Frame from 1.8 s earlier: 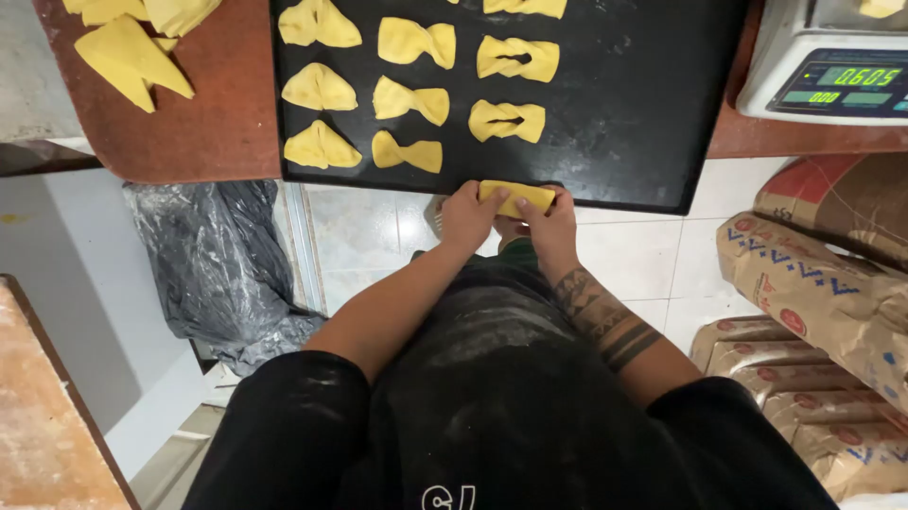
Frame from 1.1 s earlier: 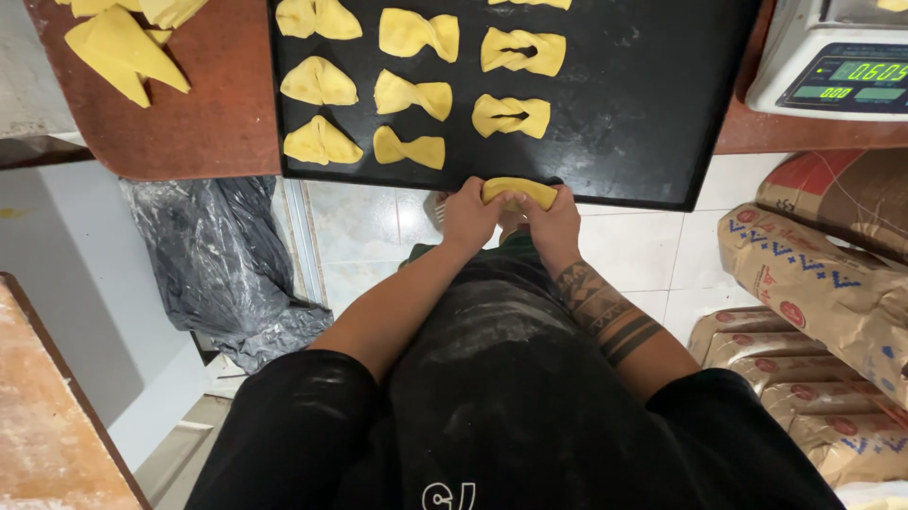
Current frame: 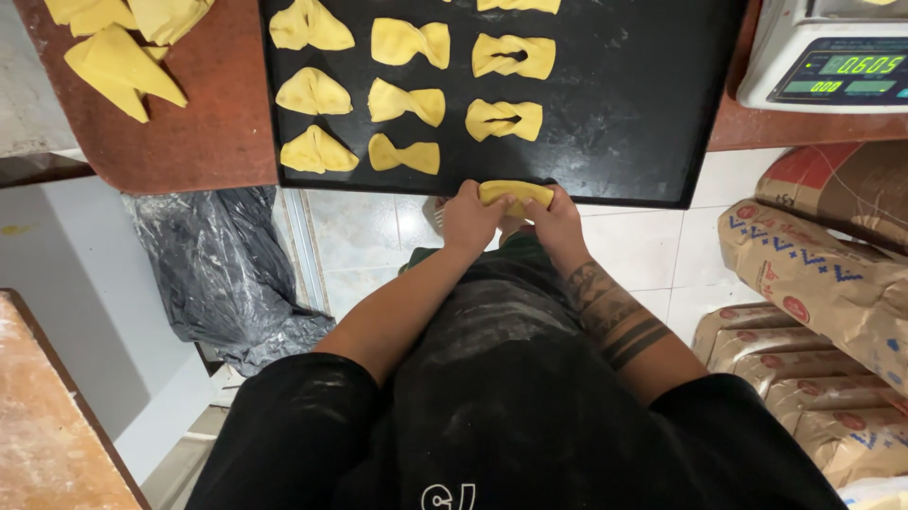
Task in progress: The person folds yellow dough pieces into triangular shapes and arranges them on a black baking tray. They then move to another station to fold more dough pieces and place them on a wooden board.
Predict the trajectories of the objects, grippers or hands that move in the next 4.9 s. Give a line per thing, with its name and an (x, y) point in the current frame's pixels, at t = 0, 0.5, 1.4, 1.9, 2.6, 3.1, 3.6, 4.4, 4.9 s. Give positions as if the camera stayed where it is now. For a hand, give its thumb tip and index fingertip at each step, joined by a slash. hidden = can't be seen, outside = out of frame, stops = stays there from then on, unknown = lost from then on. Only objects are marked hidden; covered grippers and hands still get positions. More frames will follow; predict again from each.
slit yellow dough piece: (516, 194) (513, 190) (515, 202) (514, 226) (514, 226) (521, 220) (518, 218) (500, 181) (499, 171)
left hand: (508, 198)/(484, 196) (498, 194)/(483, 194) (501, 207)/(494, 197) (500, 220)/(499, 205) (495, 225)/(487, 196) (511, 246)/(514, 191) (505, 215)/(512, 200) (467, 174)/(478, 155) (461, 163)/(469, 149)
right hand: (526, 200)/(535, 192) (522, 197)/(529, 189) (527, 214)/(533, 204) (535, 217)/(528, 206) (521, 232)/(524, 207) (538, 221)/(538, 211) (527, 216)/(534, 200) (522, 182)/(532, 166) (523, 175)/(529, 153)

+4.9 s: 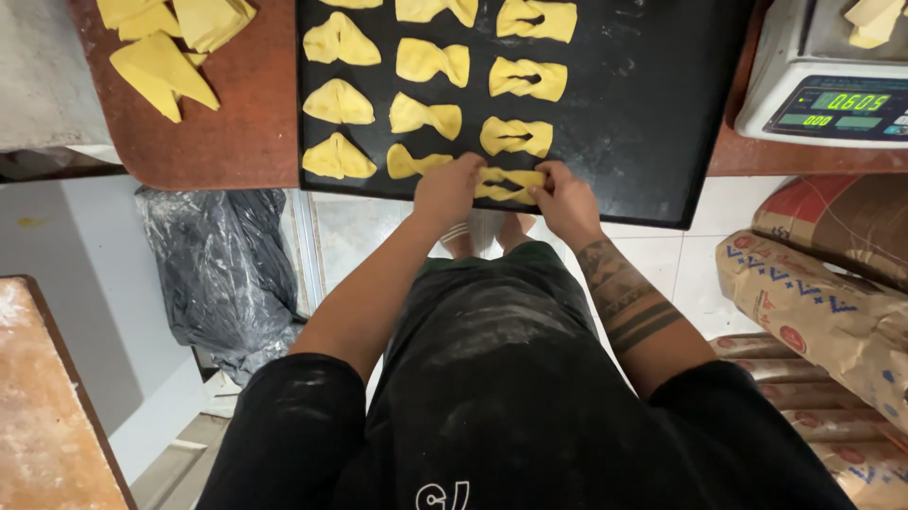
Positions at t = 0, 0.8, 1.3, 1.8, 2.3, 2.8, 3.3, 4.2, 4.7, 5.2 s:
slit yellow dough piece: (509, 186) (506, 183) (499, 169) stops
black baking tray: (516, 88) (516, 88) (516, 88) (513, 66) (529, 62) (528, 62) (516, 48) stops
yellow dough strip: hidden hidden outside outside outside outside outside (624, 118) (645, 122) (644, 141)
left hand: (474, 175)/(482, 163) (476, 187)/(476, 163) (408, 179)/(393, 155) (338, 198)/(313, 173) (305, 134)/(288, 142) (345, 17)/outside outside (620, 127)/(620, 82) (659, 95)/(650, 94) (677, 109)/(668, 106)
right hand: (532, 190)/(538, 170) (531, 197)/(535, 169) (647, 190)/(665, 173) (687, 154)/(716, 137) (687, 134)/(714, 131) (673, 160)/(707, 152) unknown

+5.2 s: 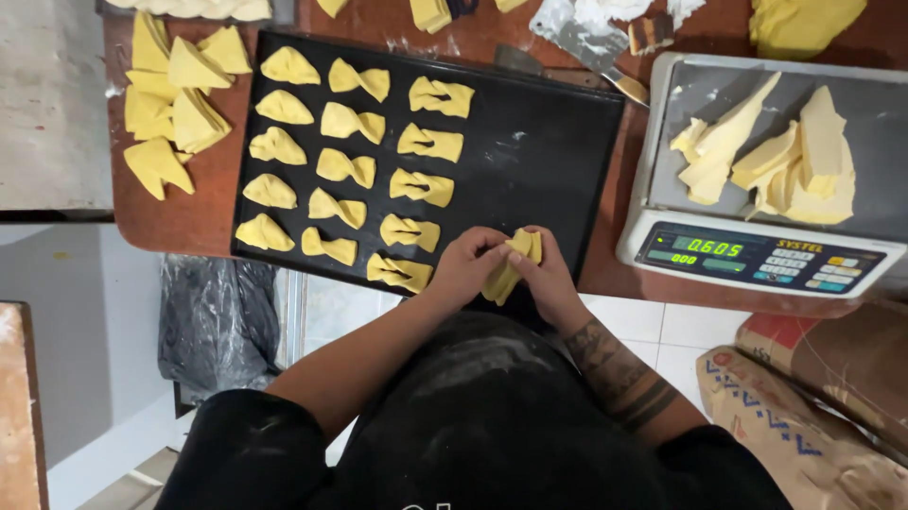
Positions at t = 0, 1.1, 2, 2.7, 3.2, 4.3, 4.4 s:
yellow dough strip: (508, 266) (488, 251) (495, 287) (490, 285) (498, 217) (510, 114) (512, 111)
left hand: (507, 248)/(507, 244) (474, 236)/(473, 221) (488, 302)/(480, 283) (476, 303)/(470, 268) (474, 211)/(472, 196) (469, 96)/(475, 90) (471, 91)/(470, 92)
right hand: (512, 256)/(524, 233) (514, 262)/(500, 247) (502, 284)/(498, 268) (511, 281)/(500, 261) (518, 213)/(522, 200) (540, 111)/(545, 107) (540, 106)/(543, 103)

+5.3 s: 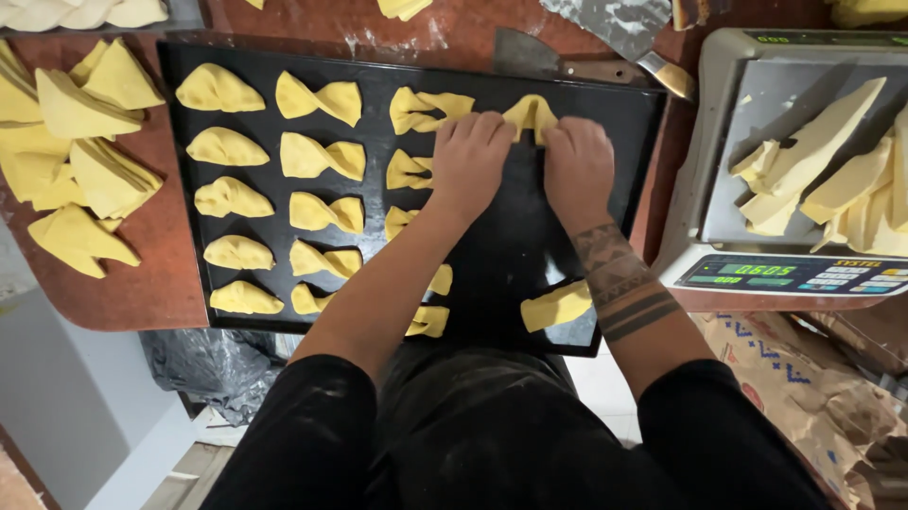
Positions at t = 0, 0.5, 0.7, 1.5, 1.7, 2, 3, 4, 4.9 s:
yellow dough strip: (556, 306) (556, 306) (556, 306) (556, 306) (556, 306) (564, 306) (515, 203) (513, 188) (540, 194)
left hand: (509, 129)/(507, 129) (517, 143)/(514, 136) (518, 147)/(517, 134) (513, 169)/(518, 142) (518, 176)/(520, 157) (559, 302)/(574, 276) (477, 196)/(471, 191) (505, 221)/(514, 194) (555, 212)/(549, 164)
right hand: (556, 132)/(551, 129) (531, 159)/(533, 132) (529, 161)/(528, 134) (526, 171)/(531, 146) (578, 200)/(582, 194) (570, 320)/(586, 291) (558, 205)/(562, 188) (526, 219)/(521, 195) (557, 281)/(557, 268)

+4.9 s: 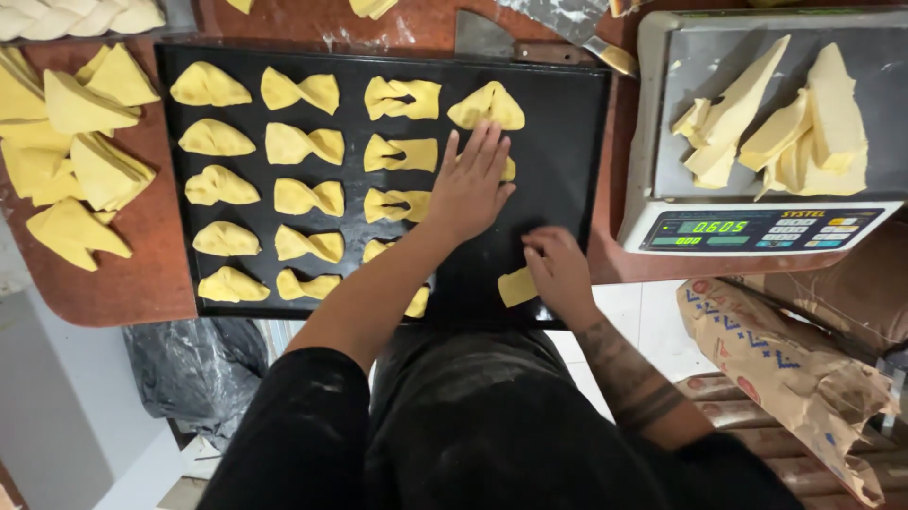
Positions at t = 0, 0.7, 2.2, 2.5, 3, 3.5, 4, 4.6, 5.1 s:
yellow dough strip: (504, 169) (480, 164) stops
yellow dough strip: (519, 286) (528, 287) (488, 262) (497, 265) (481, 246) (482, 205) (477, 213) stops
left hand: (517, 182)/(507, 136) (500, 260)/(510, 233) (472, 246)/(466, 255) (477, 268)/(473, 252) (461, 244)/(454, 232) (453, 205)/(448, 193) (468, 243)/(474, 223) (470, 251)/(475, 224) (463, 249)/(463, 232)
right hand: (526, 250)/(525, 238) (536, 290)/(549, 270) (502, 260)/(511, 246) (519, 259)/(529, 241) (509, 243)/(513, 227) (510, 210)/(515, 199) (486, 252)/(483, 223) (480, 257)/(481, 225) (471, 259)/(475, 229)

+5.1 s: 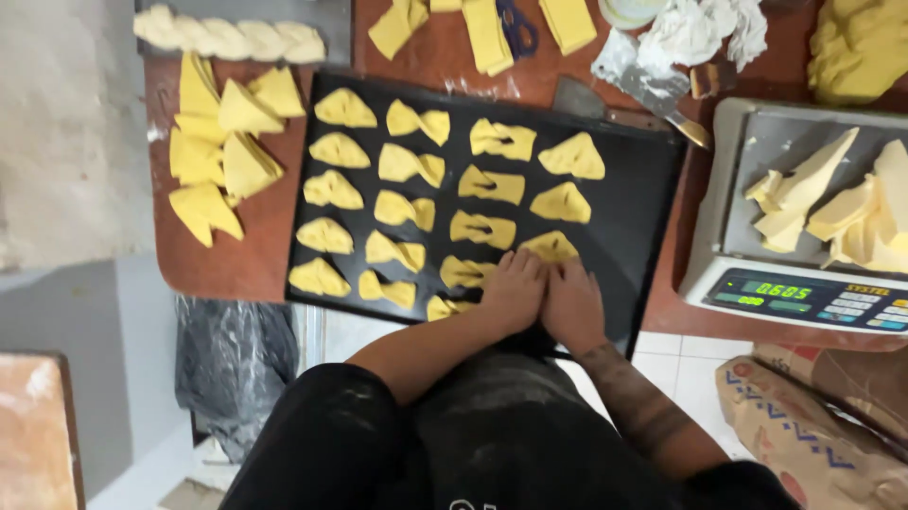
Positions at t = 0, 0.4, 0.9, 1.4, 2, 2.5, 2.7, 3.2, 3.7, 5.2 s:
yellow dough strip: hidden (490, 30) (501, 40) (636, 298) (616, 306) (628, 335) (573, 335) (543, 310) (545, 289) (543, 294)
stack of yellow dough strips: (487, 37) (487, 37) (502, 46) (635, 298) (628, 293) stops
left hand: (540, 277)/(542, 262) (483, 36)/(473, 35) (510, 47)/(491, 39) (624, 302)/(630, 275) (595, 318)/(592, 303) (612, 333)/(610, 313) (561, 336)/(560, 314) (517, 302)/(510, 293) (511, 286)/(514, 278) (532, 326)/(537, 300)
right hand: (546, 287)/(552, 262) (583, 325)/(582, 318) (564, 354)/(565, 348) (651, 334)/(654, 331) (631, 319)/(644, 314) (632, 339)/(649, 340) (582, 346)/(592, 330) (564, 313)/(571, 309) (572, 296)/(579, 288) (534, 332)/(544, 304)

